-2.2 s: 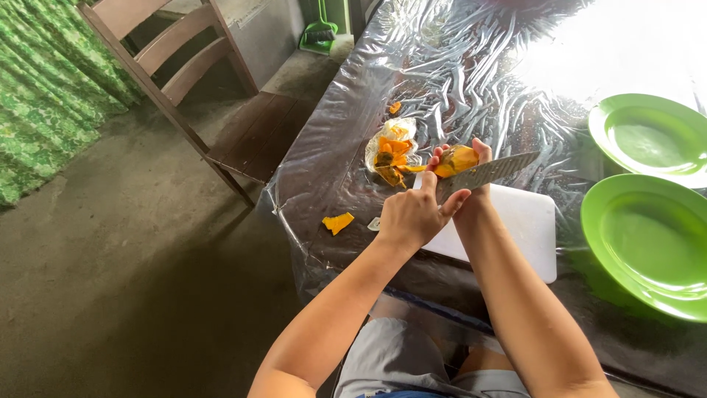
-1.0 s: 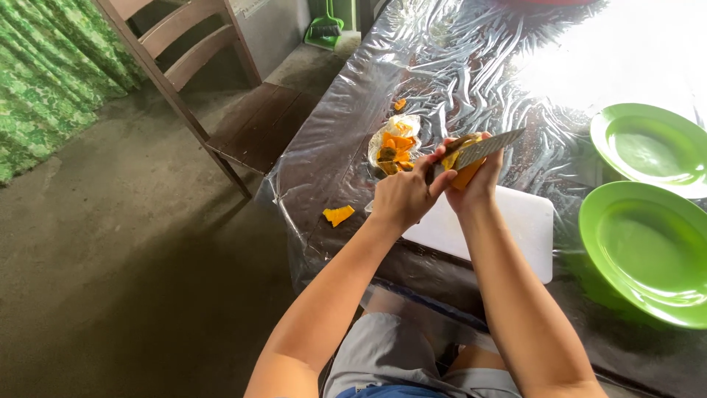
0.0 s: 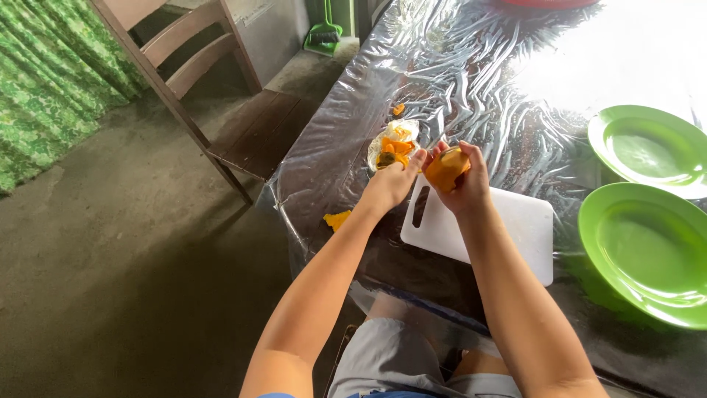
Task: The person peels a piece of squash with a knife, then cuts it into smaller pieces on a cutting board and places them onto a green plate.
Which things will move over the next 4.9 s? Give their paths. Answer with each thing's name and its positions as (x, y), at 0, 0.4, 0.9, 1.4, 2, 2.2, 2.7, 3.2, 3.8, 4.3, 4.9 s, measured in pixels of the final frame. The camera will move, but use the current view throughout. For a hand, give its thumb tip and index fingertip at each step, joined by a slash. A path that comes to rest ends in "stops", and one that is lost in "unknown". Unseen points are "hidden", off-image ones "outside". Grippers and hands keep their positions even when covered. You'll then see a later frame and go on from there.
kitchen knife with patterned blade: (433, 137) (461, 164) (463, 157) (459, 148) (459, 153) (459, 158) (458, 156) (424, 147) (462, 151) (458, 146) (415, 137)
left hand: (423, 151)/(403, 172) (450, 180)/(420, 176) (443, 176)/(412, 167) (438, 170)/(413, 174) (436, 171)/(411, 187) (442, 176)/(414, 186) (440, 174)/(414, 176) (416, 143)/(413, 171) (442, 168)/(410, 172) (442, 161)/(411, 175) (407, 137)/(402, 169)
right hand: (463, 141)/(443, 140) (468, 141)/(451, 143) (463, 140)/(440, 147) (474, 142)/(443, 147) (470, 137)/(436, 141) (469, 136)/(442, 149) (477, 139)/(445, 151) (462, 141)/(427, 135) (483, 128)/(446, 144) (478, 138)/(448, 144) (479, 131)/(441, 140)

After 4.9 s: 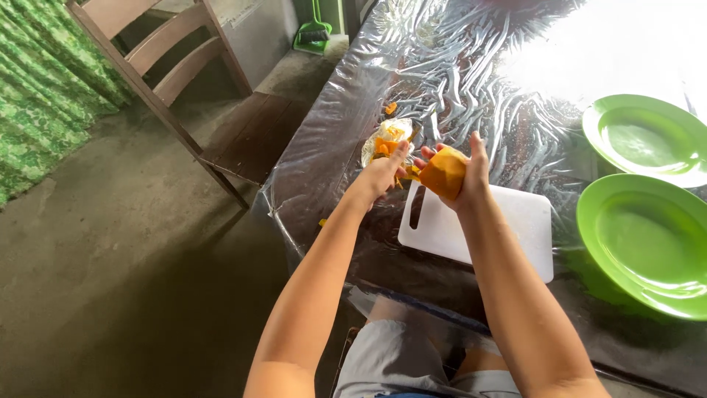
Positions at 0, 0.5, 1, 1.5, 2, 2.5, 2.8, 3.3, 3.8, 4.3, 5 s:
kitchen knife with patterned blade: (411, 142) (386, 130) (349, 149) (358, 154) (364, 161) (358, 168) (356, 167) (411, 148) (472, 167) (448, 172) (484, 173)
orange piece of squash: (444, 172) (443, 178) (441, 184) (440, 189) (433, 192) (425, 195) (441, 192) (461, 176) (477, 172) (472, 155) (470, 162)
left hand: (403, 142)/(399, 175) (368, 167)/(350, 125) (337, 176)/(318, 142) (344, 177)/(352, 183) (355, 190)/(367, 189) (343, 198)/(355, 192) (339, 197)/(347, 185) (414, 179)/(413, 188) (454, 189)/(439, 195) (438, 183)/(426, 200) (467, 198)/(436, 188)
right hand: (476, 133)/(437, 143) (403, 189)/(366, 142) (410, 161)/(383, 128) (416, 175)/(398, 127) (415, 166)/(385, 127) (399, 175)/(370, 136) (415, 168)/(412, 133) (472, 153)/(451, 147) (495, 153)/(476, 150) (492, 138)/(472, 127) (507, 136)/(466, 150)

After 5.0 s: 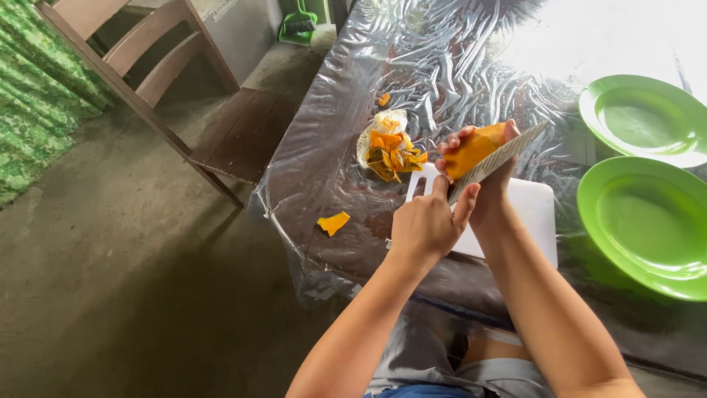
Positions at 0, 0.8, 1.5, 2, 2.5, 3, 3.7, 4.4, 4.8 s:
kitchen knife with patterned blade: (490, 163) (490, 164) (477, 149) (483, 150) (482, 153) (403, 136) (399, 123) (408, 119) (412, 119)
orange piece of squash: (475, 150) (482, 155) (466, 158) (468, 158) (469, 153) (428, 130) (422, 134) (433, 133) (432, 136)
left hand: (475, 189)/(440, 180) (465, 185)/(445, 204) (448, 198)/(462, 149) (457, 196)/(469, 148) (465, 186)/(469, 146) (395, 161)/(392, 131) (389, 157)/(380, 120) (403, 162)/(391, 120) (404, 162)/(392, 122)
right hand: (513, 122)/(470, 139) (524, 131)/(479, 142) (505, 129)/(460, 137) (495, 137)/(462, 143) (498, 138)/(460, 143) (449, 96)/(423, 107) (431, 107)/(417, 111) (451, 115)/(428, 113) (448, 114)/(427, 117)

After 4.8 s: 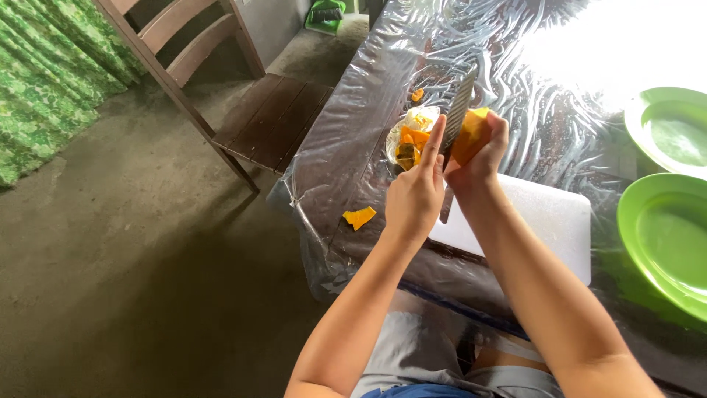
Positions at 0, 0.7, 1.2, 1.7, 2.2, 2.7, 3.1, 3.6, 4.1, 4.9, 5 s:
kitchen knife with patterned blade: (456, 116) (492, 144) (499, 148) (499, 136) (476, 140) (489, 134) (472, 131) (460, 129) (478, 123) (474, 179) (480, 188)
orange piece of squash: (471, 135) (489, 133) (491, 139) (500, 145) (498, 151) (501, 148) (492, 153) (474, 149) (481, 146) (540, 197) (549, 201)
left hand: (443, 159)/(436, 117) (478, 166)/(450, 174) (484, 170)/(451, 175) (479, 163)/(451, 165) (461, 148)/(461, 152) (470, 156)/(445, 166) (447, 143)/(440, 187) (443, 148)/(423, 172) (455, 150)/(446, 135) (469, 198)/(467, 175) (466, 202)/(468, 179)
right hand: (491, 114)/(468, 115) (523, 126)/(483, 117) (523, 131)/(487, 125) (526, 134)/(487, 127) (526, 138)/(494, 129) (510, 133)/(497, 135) (517, 139)/(490, 133) (497, 128)/(477, 123) (506, 118)/(471, 117) (531, 212)/(535, 185) (540, 214)/(542, 188)

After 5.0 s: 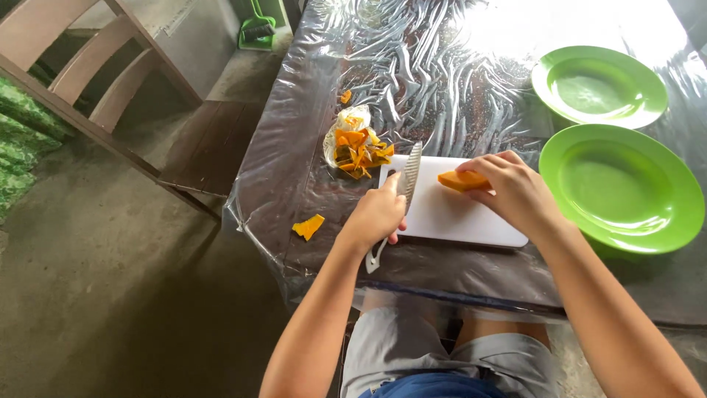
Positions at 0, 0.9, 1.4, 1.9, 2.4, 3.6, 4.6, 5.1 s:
kitchen knife with patterned blade: (409, 179) (453, 166) (356, 191) (396, 192) (491, 180) (482, 166) (492, 176) (505, 176)
orange piece of squash: (463, 180) (479, 213) (479, 213) (479, 213) (494, 207) (501, 200) (507, 199) (512, 195)
left hand: (397, 196)/(398, 173) (444, 203)/(435, 162) (375, 224)/(349, 197) (398, 230)/(381, 193) (469, 248)/(470, 192) (476, 216)/(472, 172) (466, 240)/(471, 186) (483, 241)/(489, 188)
right hand: (465, 193)/(461, 169) (529, 158)/(536, 150) (392, 155)/(367, 137) (447, 170)/(443, 127) (494, 224)/(498, 189) (483, 217)/(493, 180) (494, 213)/(499, 186) (503, 208)/(505, 185)

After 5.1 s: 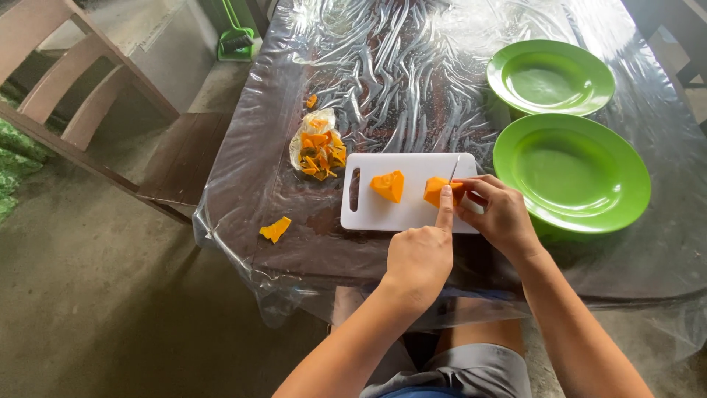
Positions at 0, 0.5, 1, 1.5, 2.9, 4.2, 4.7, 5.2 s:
kitchen knife with patterned blade: (453, 174) (453, 165) (422, 182) (409, 187) (457, 171) (422, 167) (418, 175) (433, 173)
left hand: (436, 240)/(439, 187) (446, 209)/(444, 167) (404, 231)/(408, 186) (393, 228)/(395, 185) (444, 224)/(447, 179) (415, 202)/(409, 157) (412, 208)/(404, 166) (426, 233)/(416, 181)
right hand: (455, 205)/(455, 182) (454, 201)/(456, 178) (448, 212)/(450, 179) (457, 196)/(450, 170) (455, 197)/(459, 179) (455, 197)/(453, 181) (463, 199)/(454, 179) (441, 214)/(452, 197)

